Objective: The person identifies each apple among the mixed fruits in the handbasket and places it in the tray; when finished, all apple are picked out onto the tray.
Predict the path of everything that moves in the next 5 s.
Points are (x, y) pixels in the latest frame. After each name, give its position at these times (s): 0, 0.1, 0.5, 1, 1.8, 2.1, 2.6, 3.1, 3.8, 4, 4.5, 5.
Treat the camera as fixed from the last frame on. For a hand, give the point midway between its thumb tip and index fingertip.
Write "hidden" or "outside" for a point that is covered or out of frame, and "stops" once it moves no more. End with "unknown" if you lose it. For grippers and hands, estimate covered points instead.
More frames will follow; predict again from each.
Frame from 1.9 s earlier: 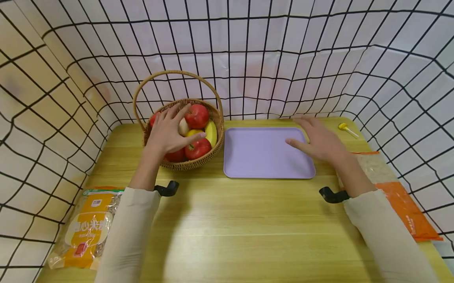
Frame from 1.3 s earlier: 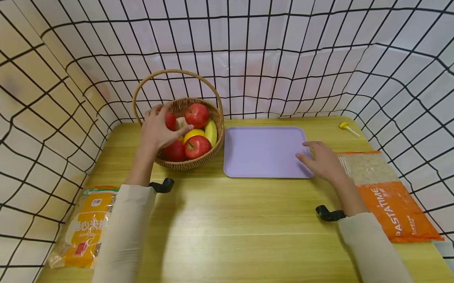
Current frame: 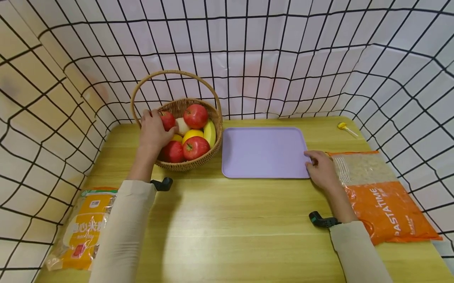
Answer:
red apple: (166, 121) (167, 121) (171, 118) (178, 117) (215, 122) (235, 120) (251, 130) (246, 135) stops
left hand: (170, 120) (171, 120) (177, 117) (184, 115) (222, 121) (239, 119) (256, 128) (250, 133) (248, 133) (250, 135) (256, 139) (227, 127)

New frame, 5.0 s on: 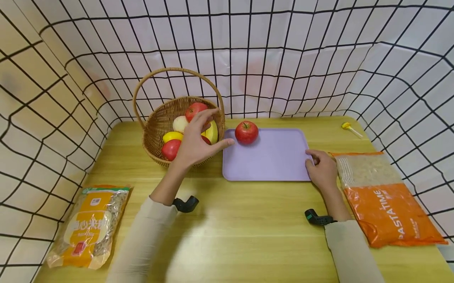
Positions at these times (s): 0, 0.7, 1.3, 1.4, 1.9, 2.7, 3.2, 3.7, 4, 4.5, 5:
red apple: (197, 113) (197, 113) (198, 114) (198, 114) (198, 114) (198, 114) (199, 115) (207, 119) (218, 120) (244, 124) (267, 132)
left hand: (229, 126) (207, 111) (201, 111) (201, 111) (201, 111) (202, 114) (204, 113) (213, 116) (225, 116) (248, 120) (272, 129)

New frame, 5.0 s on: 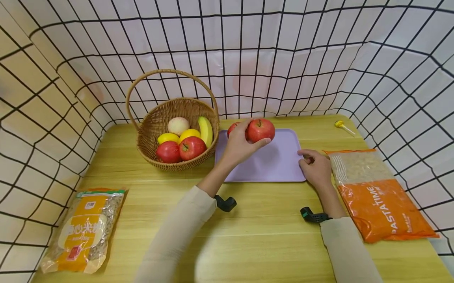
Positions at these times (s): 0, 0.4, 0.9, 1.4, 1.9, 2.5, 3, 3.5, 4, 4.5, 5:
left hand: (266, 129) (269, 133) (270, 129) (270, 131) (269, 136) (253, 137) (215, 134) (203, 140) (201, 142) stops

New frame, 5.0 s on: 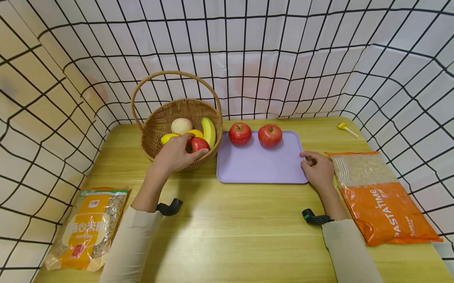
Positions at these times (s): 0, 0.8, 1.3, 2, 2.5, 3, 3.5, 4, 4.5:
red apple: (197, 147) (194, 140) (197, 136) (227, 139) (247, 150) (245, 152) (242, 157) stops
left hand: (204, 144) (204, 137) (207, 133) (236, 136) (255, 147) (252, 149) (248, 152) (247, 151) (245, 154)

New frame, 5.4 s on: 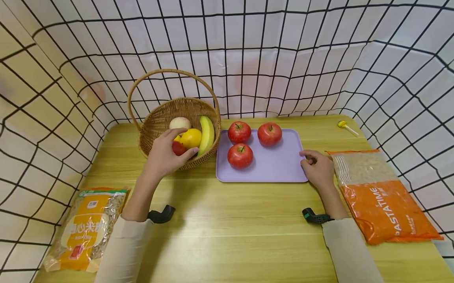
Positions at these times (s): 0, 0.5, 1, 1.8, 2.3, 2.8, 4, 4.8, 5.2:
red apple: (175, 149) (175, 149) (175, 148) (175, 150) (174, 146) (177, 140) (216, 135) (254, 141) (272, 148)
left hand: (197, 140) (189, 143) (188, 145) (187, 151) (184, 146) (185, 138) (223, 131) (262, 138) (278, 144)

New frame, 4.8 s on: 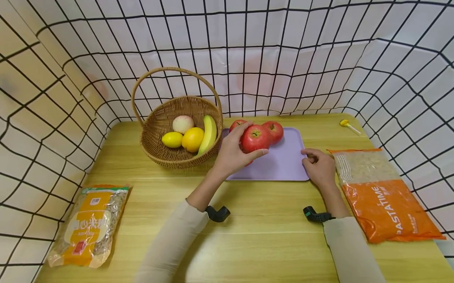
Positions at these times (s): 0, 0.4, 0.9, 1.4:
red apple: (255, 139) (273, 146) (281, 152) (279, 154)
left hand: (263, 136) (279, 142) (286, 148) (284, 151)

